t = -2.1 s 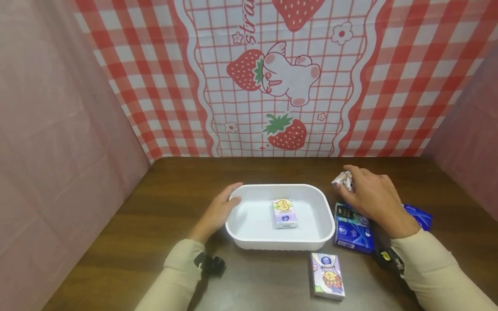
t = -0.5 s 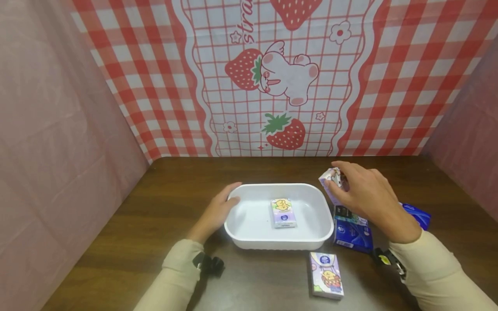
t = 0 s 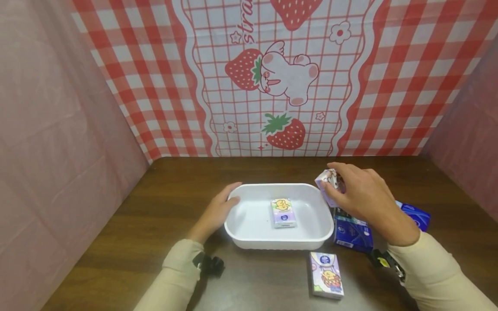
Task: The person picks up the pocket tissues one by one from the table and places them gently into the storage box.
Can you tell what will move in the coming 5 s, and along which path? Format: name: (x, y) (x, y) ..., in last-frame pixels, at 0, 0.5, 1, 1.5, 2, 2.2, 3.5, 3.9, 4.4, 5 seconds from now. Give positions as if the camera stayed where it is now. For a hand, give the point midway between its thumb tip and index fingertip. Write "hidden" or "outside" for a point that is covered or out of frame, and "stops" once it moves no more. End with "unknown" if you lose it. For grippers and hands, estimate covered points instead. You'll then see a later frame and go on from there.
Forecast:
purple tissue pack with white cartoon character: (328, 186) (326, 187) (323, 188) (320, 190) (317, 192) (316, 191) (307, 208) (305, 214) (302, 219) (296, 220)
right hand: (328, 177) (327, 178) (325, 179) (320, 181) (318, 182) (317, 181) (306, 199) (302, 206) (299, 214) (296, 217)

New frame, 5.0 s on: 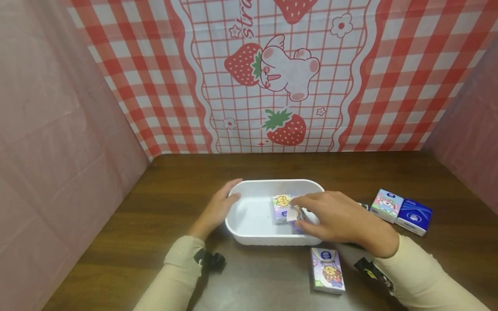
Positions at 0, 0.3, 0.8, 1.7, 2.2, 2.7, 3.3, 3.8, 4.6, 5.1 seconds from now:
purple tissue pack with white cartoon character: (296, 217) (295, 218) (293, 220) (292, 226) stops
right hand: (296, 213) (295, 215) (293, 217) (304, 208) (309, 201) (318, 195) (325, 194) (333, 194) (342, 192) (342, 197)

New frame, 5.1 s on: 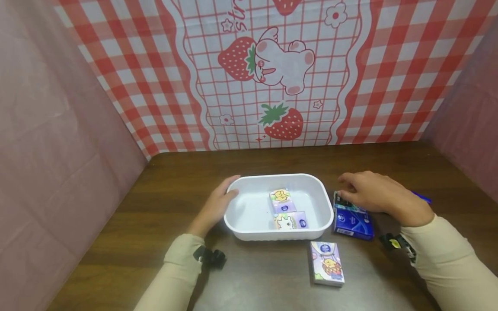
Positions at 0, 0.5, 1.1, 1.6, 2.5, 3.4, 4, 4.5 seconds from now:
black and blue-green floral tissue pack: (348, 202) (348, 202) (344, 198) (343, 198) (341, 196) (341, 195) stops
right hand: (340, 190) (340, 195) (336, 199) (335, 200) (332, 197) (333, 196) (332, 191) (334, 188)

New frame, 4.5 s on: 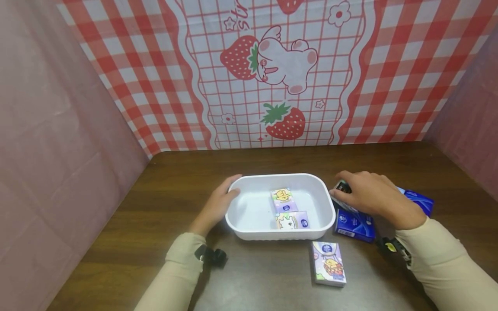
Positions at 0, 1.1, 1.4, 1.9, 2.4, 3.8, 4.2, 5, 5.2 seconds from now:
black and blue-green floral tissue pack: (343, 193) (343, 188) (341, 186) (340, 184) (339, 182) (339, 179) (337, 179) (334, 180) (332, 180)
right hand: (336, 188) (337, 180) (338, 178) (337, 175) (337, 172) (338, 170) (337, 169) (331, 171) (329, 171)

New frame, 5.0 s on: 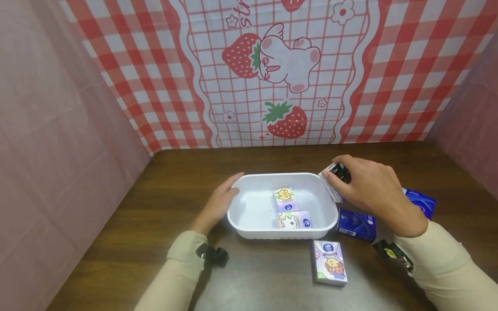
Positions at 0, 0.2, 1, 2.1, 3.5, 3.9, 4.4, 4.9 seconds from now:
black and blue-green floral tissue pack: (335, 180) (334, 180) (329, 182) (321, 185) (308, 187) (301, 190) (292, 193) (289, 194)
right hand: (333, 170) (331, 171) (325, 175) (318, 179) (303, 183) (297, 184) (289, 189) (286, 191)

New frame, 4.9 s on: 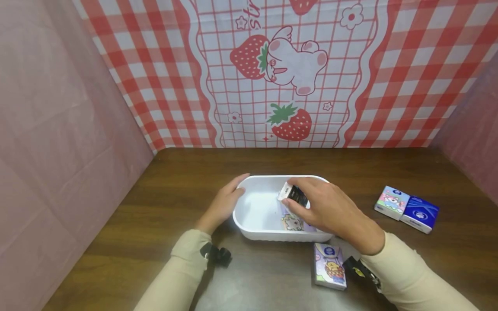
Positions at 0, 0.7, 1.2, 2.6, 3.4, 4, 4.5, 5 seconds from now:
black and blue-green floral tissue pack: (293, 196) (289, 199) (287, 201) (289, 201) (289, 201) (276, 205) (254, 215) (254, 215)

